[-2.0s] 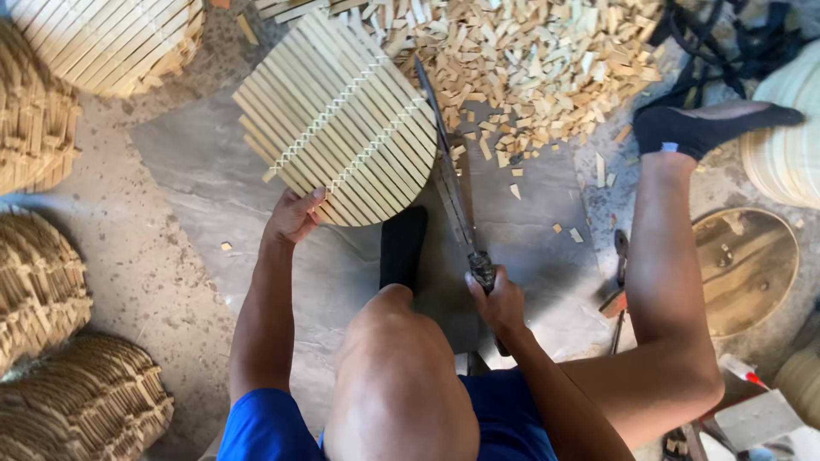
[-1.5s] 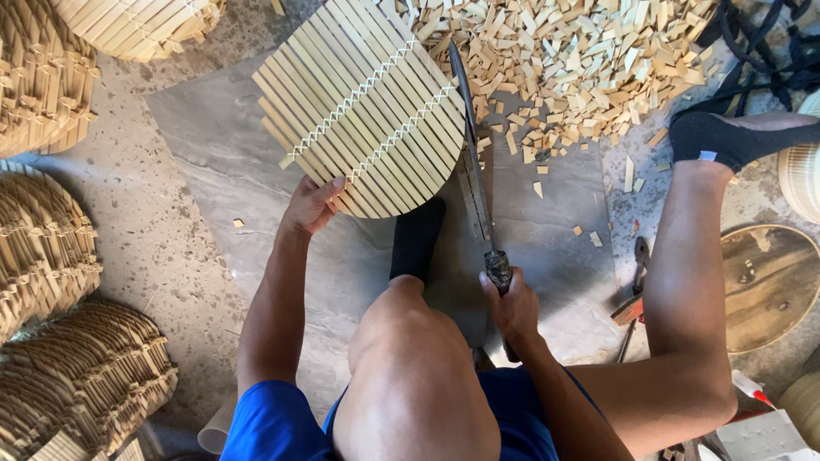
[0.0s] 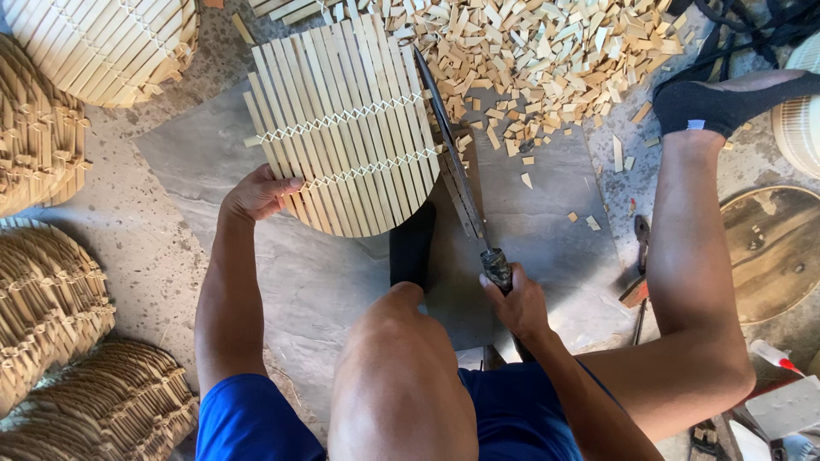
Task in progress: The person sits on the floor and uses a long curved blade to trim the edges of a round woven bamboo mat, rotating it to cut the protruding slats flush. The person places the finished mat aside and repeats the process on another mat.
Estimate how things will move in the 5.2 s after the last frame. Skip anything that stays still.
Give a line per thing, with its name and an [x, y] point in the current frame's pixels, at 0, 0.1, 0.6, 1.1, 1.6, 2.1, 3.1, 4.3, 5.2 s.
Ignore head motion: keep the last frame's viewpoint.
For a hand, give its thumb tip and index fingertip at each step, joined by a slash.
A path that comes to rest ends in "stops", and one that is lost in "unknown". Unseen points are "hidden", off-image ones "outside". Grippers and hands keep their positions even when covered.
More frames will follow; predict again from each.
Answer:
round woven bamboo mat: [343, 128] [343, 126] [338, 116] [350, 108] [328, 112] [346, 115] [351, 110] [347, 118] [340, 110]
left hand: [299, 181]/[305, 168] [297, 181]/[304, 167] [287, 161]/[295, 150] [352, 230]/[362, 223] [334, 199]/[338, 185] [339, 200]/[341, 186] [332, 194]/[330, 180] [337, 198]/[338, 183] [323, 187]/[323, 170]

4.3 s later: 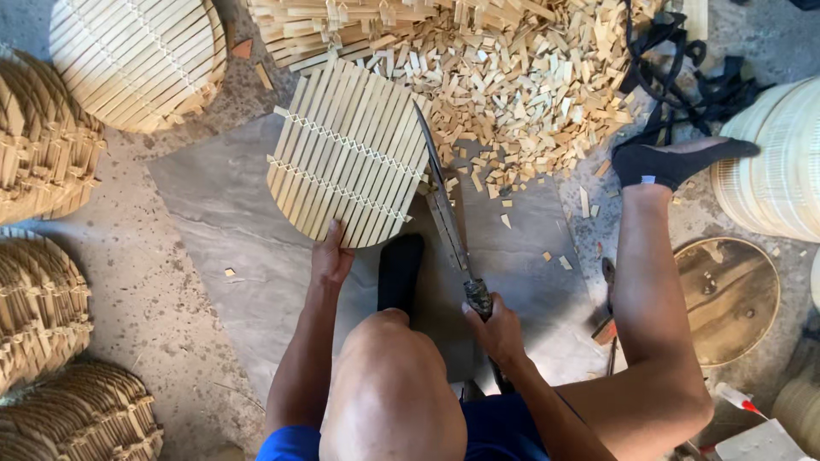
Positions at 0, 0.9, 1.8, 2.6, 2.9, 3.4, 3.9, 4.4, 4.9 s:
left hand: [334, 224]/[335, 211] [323, 212]/[323, 197] [313, 211]/[318, 197] [300, 195]/[307, 181] [297, 232]/[303, 228] [366, 219]/[371, 208] [365, 228]/[367, 216] [353, 218]/[357, 206] [351, 227]/[353, 215]

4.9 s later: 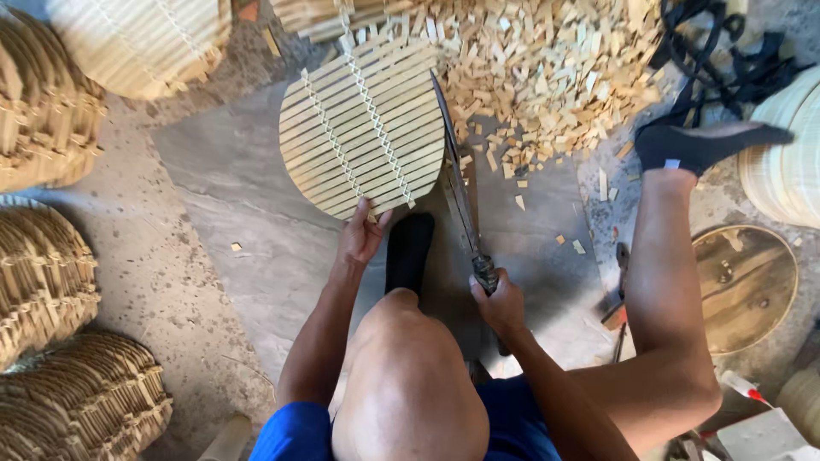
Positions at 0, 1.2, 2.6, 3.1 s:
left hand: [363, 206]/[364, 193] [330, 183]/[348, 175] [363, 196]/[366, 186] [349, 193]/[354, 181]

